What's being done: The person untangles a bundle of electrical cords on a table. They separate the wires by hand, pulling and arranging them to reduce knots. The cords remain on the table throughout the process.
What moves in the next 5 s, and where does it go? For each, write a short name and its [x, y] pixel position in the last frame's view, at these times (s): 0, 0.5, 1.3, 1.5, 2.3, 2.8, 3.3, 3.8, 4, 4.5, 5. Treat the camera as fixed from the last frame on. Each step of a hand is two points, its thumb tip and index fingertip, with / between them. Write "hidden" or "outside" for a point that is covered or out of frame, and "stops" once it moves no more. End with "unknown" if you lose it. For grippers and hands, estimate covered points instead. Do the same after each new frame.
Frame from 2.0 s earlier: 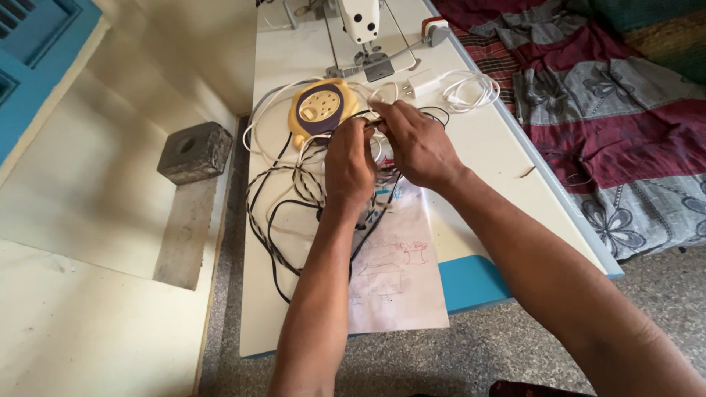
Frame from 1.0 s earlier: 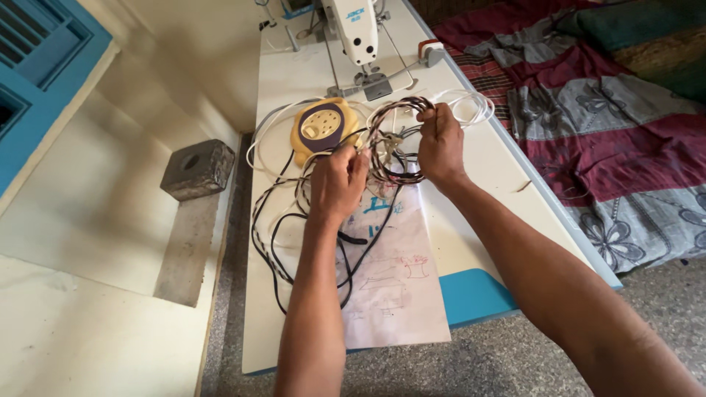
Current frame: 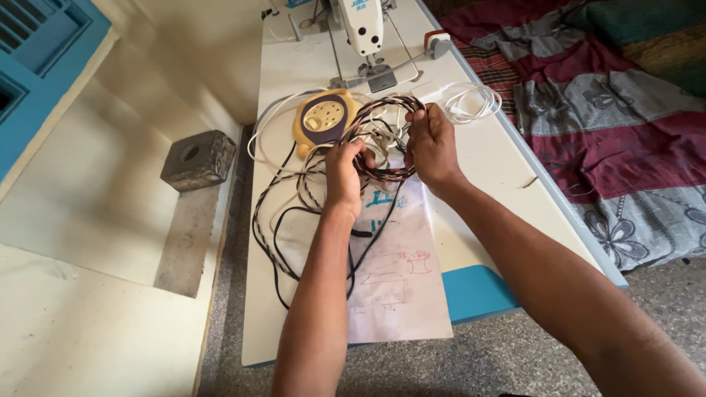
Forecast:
twisted black and beige electrical cord: [385, 138] [381, 140] [380, 140] [381, 139] [381, 142] [373, 144] stops
left hand: [357, 139]/[365, 145] [344, 131]/[356, 138] [353, 132]/[362, 140] [349, 132]/[362, 130] [350, 135]/[356, 118] [359, 128]/[345, 121] [356, 136]/[347, 125] [358, 140]/[349, 117] [349, 131]/[352, 115] [344, 129]/[343, 121] [373, 136]/[366, 118]
right hand: [419, 108]/[409, 121] [414, 111]/[405, 123] [413, 111]/[403, 124] [413, 110]/[403, 122] [408, 115]/[397, 128] [373, 146]/[389, 130] [383, 137]/[389, 125] [378, 148]/[392, 132] [382, 146]/[393, 135] [381, 146]/[389, 133] [376, 145]/[369, 108]

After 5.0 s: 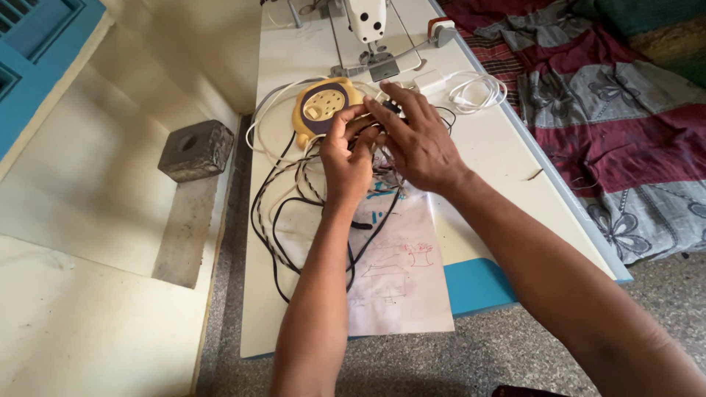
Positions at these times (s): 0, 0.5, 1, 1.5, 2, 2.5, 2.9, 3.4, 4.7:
twisted black and beige electrical cord: [375, 139] [391, 123] [399, 120] [384, 130] [361, 138] [369, 142] [384, 126] [378, 122] [374, 119]
left hand: [375, 127]/[368, 108] [387, 128]/[352, 98] [360, 120]/[360, 128] [349, 123]/[349, 121] [314, 119]/[336, 129] [369, 131]/[361, 135] [386, 134]/[339, 106] [358, 122]/[333, 118] [334, 122]/[352, 123]
right hand: [378, 136]/[372, 98] [416, 100]/[419, 87] [422, 90]/[429, 93] [410, 105]/[412, 116] [386, 121]/[384, 135] [382, 131]/[371, 115] [426, 93]/[414, 106] [417, 102]/[406, 114] [418, 101]/[397, 112]

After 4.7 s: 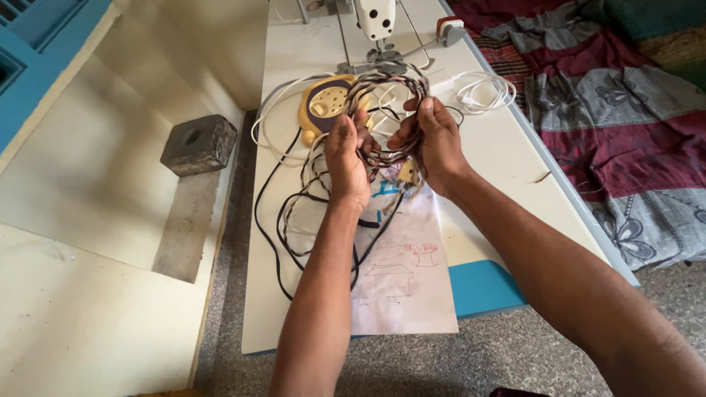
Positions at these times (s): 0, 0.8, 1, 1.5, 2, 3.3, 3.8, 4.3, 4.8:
twisted black and beige electrical cord: [386, 116] [335, 109] [335, 107] [351, 105] [367, 107] [351, 117] [366, 117] [357, 120] [369, 120]
left hand: [345, 118]/[363, 120] [295, 126]/[315, 129] [296, 125]/[316, 127] [319, 122]/[338, 129] [326, 120]/[344, 127] [310, 123]/[327, 129] [325, 120]/[343, 130] [315, 122]/[332, 128] [327, 122]/[345, 130]
right hand: [430, 100]/[409, 110] [408, 138]/[404, 116] [423, 116]/[414, 106] [394, 127]/[409, 115] [393, 121]/[384, 132] [380, 143]/[415, 164] [415, 110]/[391, 112] [402, 159]/[378, 128] [395, 134]/[390, 117]

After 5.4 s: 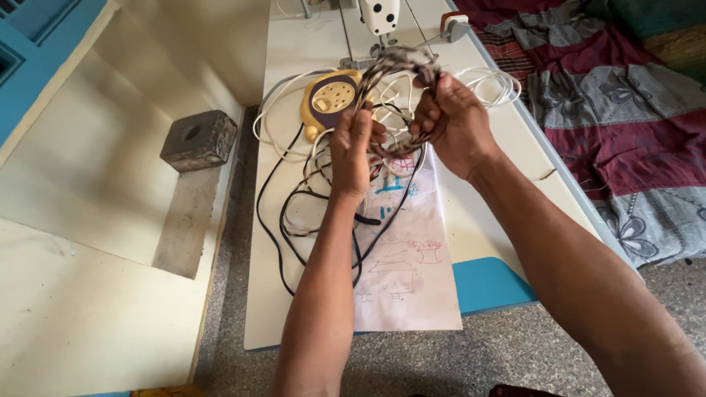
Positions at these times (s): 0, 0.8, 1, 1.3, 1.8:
twisted black and beige electrical cord: [399, 103] [404, 98] [407, 97] [398, 99] [382, 107]
left hand: [366, 113]/[374, 116] [357, 122]/[367, 127] [356, 122]/[364, 135] [360, 117]/[368, 115] [344, 118]/[355, 124]
right hand: [448, 74]/[418, 89] [455, 78]/[434, 90] [462, 73]/[434, 81] [453, 75]/[424, 84] [443, 83]/[404, 93]

